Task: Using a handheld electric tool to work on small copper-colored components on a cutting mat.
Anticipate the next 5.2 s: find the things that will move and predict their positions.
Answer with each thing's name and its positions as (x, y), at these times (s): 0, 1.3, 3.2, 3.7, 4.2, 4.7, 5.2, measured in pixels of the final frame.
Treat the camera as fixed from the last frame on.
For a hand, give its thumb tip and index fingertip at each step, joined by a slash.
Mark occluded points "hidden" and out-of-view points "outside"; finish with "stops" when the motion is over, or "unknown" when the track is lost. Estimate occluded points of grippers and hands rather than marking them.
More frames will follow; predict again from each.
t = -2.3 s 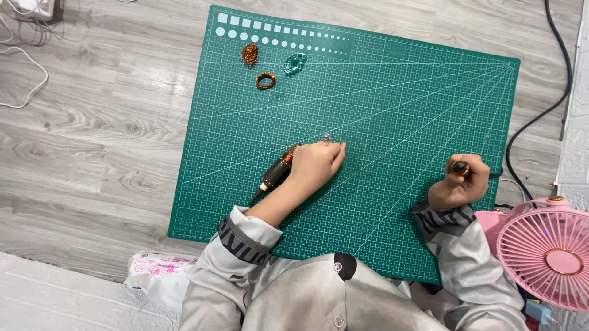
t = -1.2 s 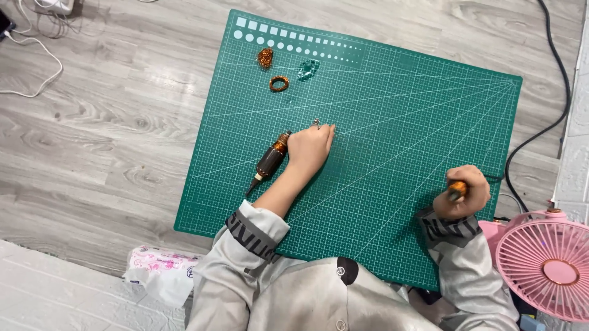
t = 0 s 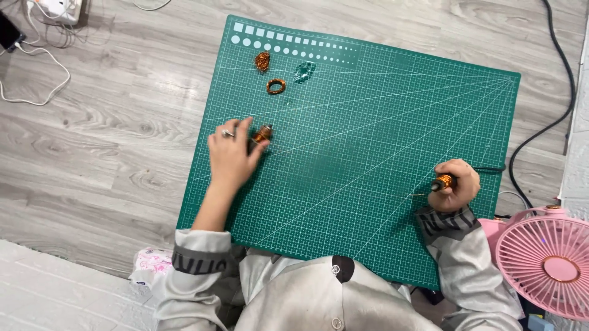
motor armature with copper windings: (254, 144) (195, 119) hidden (67, 118) (244, 89) (254, 81) (254, 81)
black soldering iron wrapped in copper wire: (445, 181) (476, 181) (490, 173) (476, 178) (458, 179) (448, 177) (432, 173)
left hand: (271, 143)/(250, 117) (199, 123)/(196, 107) unknown
right hand: (445, 197)/(437, 169) (474, 194)/(472, 167) (495, 184)/(482, 162) (476, 188)/(473, 164) (459, 192)/(450, 165) (444, 191)/(440, 165) (425, 184)/(426, 162)

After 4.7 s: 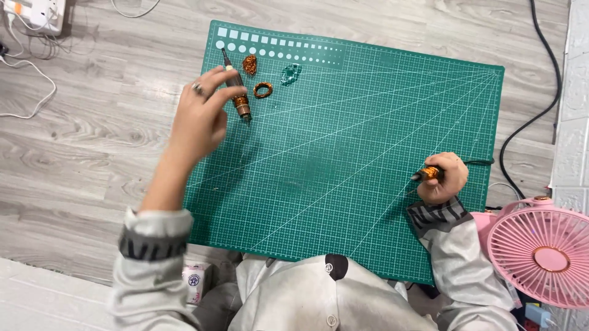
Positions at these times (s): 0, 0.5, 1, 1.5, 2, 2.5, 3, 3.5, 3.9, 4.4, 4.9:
black soldering iron wrapped in copper wire: (433, 173) (418, 170) (405, 159) (396, 184) (377, 178) (389, 163) (392, 163) (394, 170) (393, 170) (389, 166) (379, 185)
left hand: (214, 106)/(246, 95) (341, 185)/(353, 177) (361, 169)/(370, 178) (364, 180)/(365, 181) (349, 175)/(342, 174) (352, 165)/(353, 163) (361, 172)/(364, 168) (365, 175)/(368, 158) (362, 174)/(366, 160) (355, 170)/(359, 159) (336, 190)/(338, 187)
right hand: (430, 188)/(426, 161) (412, 181)/(413, 159) (394, 165)/(404, 152) (389, 193)/(394, 174) (365, 183)/(378, 171) (373, 165)/(390, 155) (379, 169)/(394, 155) (381, 179)/(390, 163) (382, 170)/(392, 156) (386, 168)/(404, 163) (383, 188)/(402, 173)

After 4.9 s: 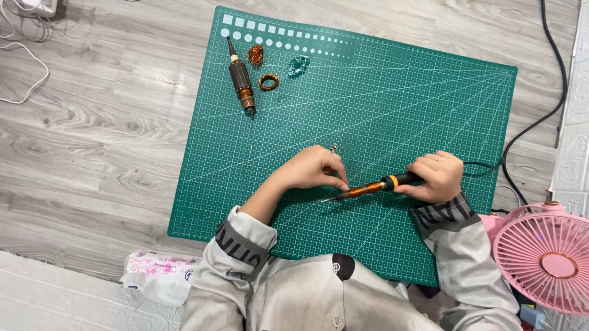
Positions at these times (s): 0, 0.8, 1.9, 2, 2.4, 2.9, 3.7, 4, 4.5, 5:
black soldering iron wrapped in copper wire: (387, 184) (387, 152) (391, 150) (391, 150) (392, 150) (397, 154) (396, 160) (395, 166) (396, 186) (381, 166)
left hand: (343, 188)/(345, 185) (350, 154)/(351, 149) (356, 154)/(357, 149) (356, 154)/(357, 150) (357, 154)/(357, 151) (360, 158)/(360, 156) (364, 164)/(366, 149) (365, 175)/(368, 160) (357, 193)/(360, 188) (346, 166)/(340, 164)
right hand: (391, 187)/(410, 172) (388, 160)/(415, 150) (392, 157)/(415, 153) (392, 157)/(416, 153) (393, 158)/(415, 153) (395, 162)/(417, 155) (396, 169)/(410, 161) (398, 177)/(410, 166) (405, 185)/(417, 177) (388, 165)/(414, 163)

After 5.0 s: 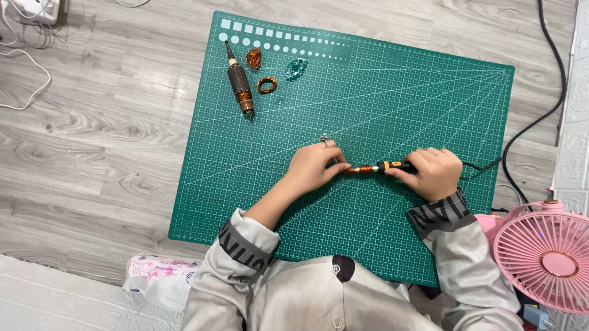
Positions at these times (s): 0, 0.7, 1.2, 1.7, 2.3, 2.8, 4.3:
left hand: (345, 168)/(339, 166) (346, 158)/(343, 156) (346, 156)/(345, 153) (347, 153)/(340, 157) (346, 152)/(340, 157) (344, 151)/(338, 157) (345, 150)/(343, 158)

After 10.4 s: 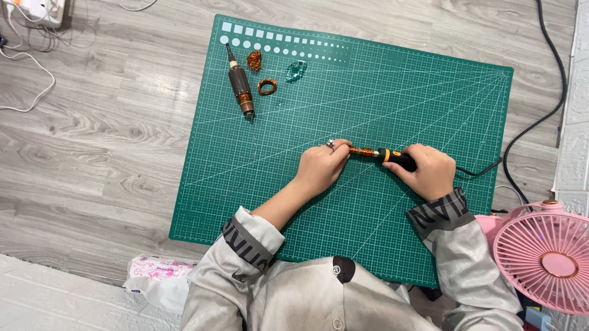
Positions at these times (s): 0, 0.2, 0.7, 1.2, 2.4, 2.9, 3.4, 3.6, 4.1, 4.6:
black soldering iron wrapped in copper wire: (380, 154) (380, 154) (380, 154) (380, 153) (390, 179) (384, 182) (374, 179) (372, 176) stops
left hand: (349, 151)/(344, 157) (349, 151)/(344, 157) (349, 152)/(344, 156) (351, 149)/(344, 155) (358, 186)/(363, 186) (351, 187)/(350, 186) (344, 182)/(338, 180) (343, 177)/(338, 176) (344, 173)/(339, 171) (345, 173)/(339, 171)
right hand: (387, 162)/(405, 155) (387, 162)/(406, 155) (387, 162)/(406, 154) (386, 160)/(405, 154) (403, 166)/(407, 170) (395, 166)/(408, 172) (377, 180)/(399, 169) (377, 178)/(398, 167) stops

